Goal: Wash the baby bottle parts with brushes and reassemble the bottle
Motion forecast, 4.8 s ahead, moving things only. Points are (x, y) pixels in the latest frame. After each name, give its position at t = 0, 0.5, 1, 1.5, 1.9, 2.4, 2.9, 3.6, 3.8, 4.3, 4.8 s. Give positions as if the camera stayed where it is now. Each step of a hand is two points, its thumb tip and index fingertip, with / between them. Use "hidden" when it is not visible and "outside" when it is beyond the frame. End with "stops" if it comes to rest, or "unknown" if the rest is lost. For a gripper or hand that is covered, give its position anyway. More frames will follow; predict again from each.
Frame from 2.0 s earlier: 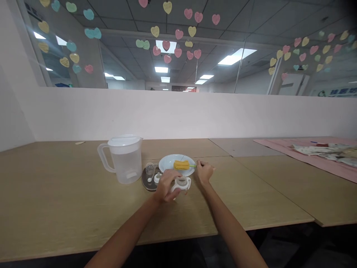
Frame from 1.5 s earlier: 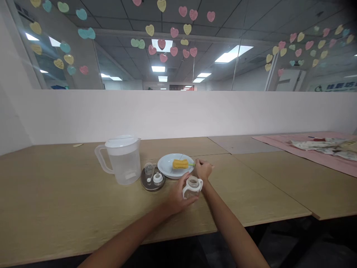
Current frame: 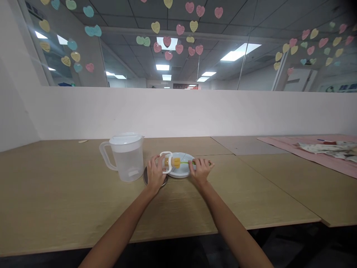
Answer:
clear baby bottle with white handles: (163, 163) (167, 164) (165, 164) (165, 164) (165, 161) (153, 158) (154, 160) (186, 183) (186, 182) (184, 184) (184, 184)
yellow sponge brush with green handle: (184, 162) (179, 165) (178, 164) (180, 160) (179, 160) (197, 151) (204, 164) (201, 164) stops
left hand: (163, 168)/(165, 157) (164, 168)/(166, 156) (165, 168)/(166, 157) (165, 167)/(166, 156) (164, 167)/(165, 156) (153, 163)/(155, 152) (154, 163)/(156, 153) (189, 194)/(184, 167) (189, 194)/(185, 170) (171, 175)/(169, 165) (156, 171)/(158, 171)
right hand: (190, 161)/(192, 164) (184, 164)/(185, 163) (182, 164)/(183, 163) (183, 163)/(183, 162) (183, 163)/(183, 162) (204, 155)/(204, 155) (210, 167)/(209, 164) (204, 170)/(204, 168) (203, 170)/(203, 167) (202, 164)/(201, 160) (194, 166)/(191, 162)

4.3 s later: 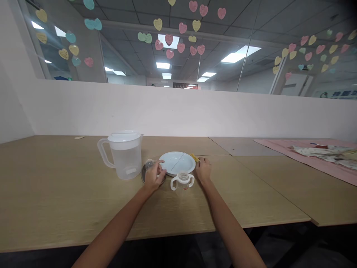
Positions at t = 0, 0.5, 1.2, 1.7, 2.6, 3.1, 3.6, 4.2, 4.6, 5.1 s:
thin wire straw brush: (177, 162) (177, 162) (175, 165) (180, 160) (187, 136) (189, 140) (182, 142) (181, 147) (181, 148) (181, 150)
clear nipple with straw: hidden hidden hidden (153, 164) (172, 154) (171, 154) (173, 156) (177, 158) (175, 157) (176, 156)
left hand: (169, 174)/(168, 164) (155, 170)/(156, 170) (156, 168)/(155, 173) (152, 165)/(153, 167) (173, 156)/(175, 157) (173, 156)/(175, 158) (175, 158)/(178, 160) (179, 159)/(180, 163) (178, 156)/(180, 160) (177, 158)/(177, 163)
right hand: (200, 164)/(200, 160) (193, 165)/(189, 162) (177, 165)/(176, 165) (182, 155)/(179, 154) (178, 146)/(178, 144) (182, 149)/(179, 149) (177, 151)/(175, 151) (180, 141)/(178, 151) (176, 150)/(175, 157) (178, 149)/(179, 157)

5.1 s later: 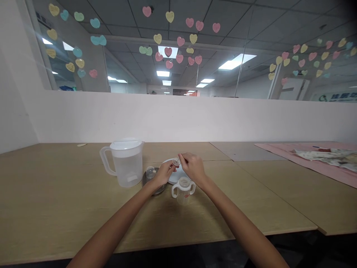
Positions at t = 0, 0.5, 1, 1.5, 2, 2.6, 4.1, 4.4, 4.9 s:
thin wire straw brush: (181, 157) (181, 159) (196, 143) (190, 167) (188, 165) hidden (171, 172) stops
clear nipple with straw: (176, 162) (177, 159) (185, 148) (177, 166) (178, 170) (185, 158) (184, 180) (183, 176) (185, 174)
white screw collar ring: (159, 182) (159, 182) (159, 182) (159, 182) (159, 182) hidden (159, 182) (160, 162) (183, 169)
left hand: (177, 165)/(178, 170) (179, 161)/(180, 167) (180, 151)/(180, 157) (178, 165)/(176, 170) (182, 170)/(178, 173) (186, 160)/(189, 166) (161, 178)/(161, 177) (160, 161)/(160, 162) (186, 174)/(182, 177)
right hand: (179, 155)/(179, 164) (181, 154)/(181, 162) (225, 133)/(216, 141) (198, 153)/(196, 158) (194, 162)/(195, 168) (194, 151)/(190, 156) (182, 179)/(180, 177) (179, 171)/(178, 158) (182, 170)/(177, 163)

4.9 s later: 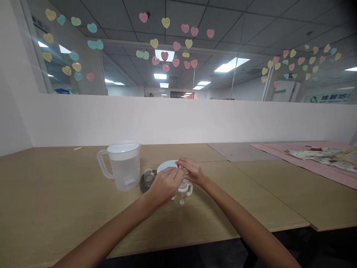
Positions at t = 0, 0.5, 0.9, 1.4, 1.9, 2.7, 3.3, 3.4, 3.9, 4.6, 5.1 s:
white screw collar ring: (180, 170) (179, 164) (181, 181) (180, 184) (181, 185) (180, 187) (181, 185) (180, 185) stops
left hand: (183, 175)/(179, 179) (188, 195)/(176, 170) (187, 195)/(177, 173) (186, 196)/(178, 176) (185, 197)/(180, 177) (186, 197)/(177, 176) (186, 197)/(176, 173) (186, 197)/(176, 173) (186, 199)/(178, 171) (175, 187)/(173, 169) (151, 179)/(157, 172)
right hand: (179, 171)/(174, 164) (174, 164)/(177, 169) (174, 184)/(176, 179) (185, 187)/(173, 175) (189, 181)/(172, 186) (168, 175)/(165, 175) (184, 194)/(183, 174) (185, 191)/(184, 173) (179, 191)/(179, 181) (175, 183)/(182, 179) (174, 184)/(181, 179)

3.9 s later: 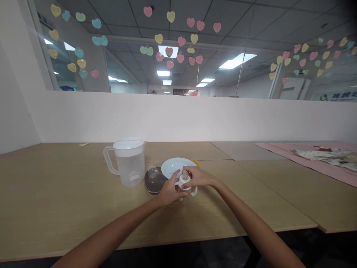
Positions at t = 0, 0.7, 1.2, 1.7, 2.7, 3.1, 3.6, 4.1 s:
clear dome cap: (153, 173) (153, 173) (156, 172) (183, 158) (187, 177) stops
left hand: (190, 196)/(182, 169) (180, 184)/(177, 167) (155, 176)/(161, 169) (187, 164)/(183, 141) (190, 180)/(192, 172) (190, 180)/(191, 171) (189, 180)/(190, 171) (176, 173)/(169, 157)
right hand: (184, 188)/(183, 178) (180, 180)/(186, 176) (178, 181)/(185, 176) (180, 172)/(187, 151) (182, 177)/(186, 175) (181, 176)/(186, 175) (183, 177)/(187, 177) (192, 169)/(196, 162)

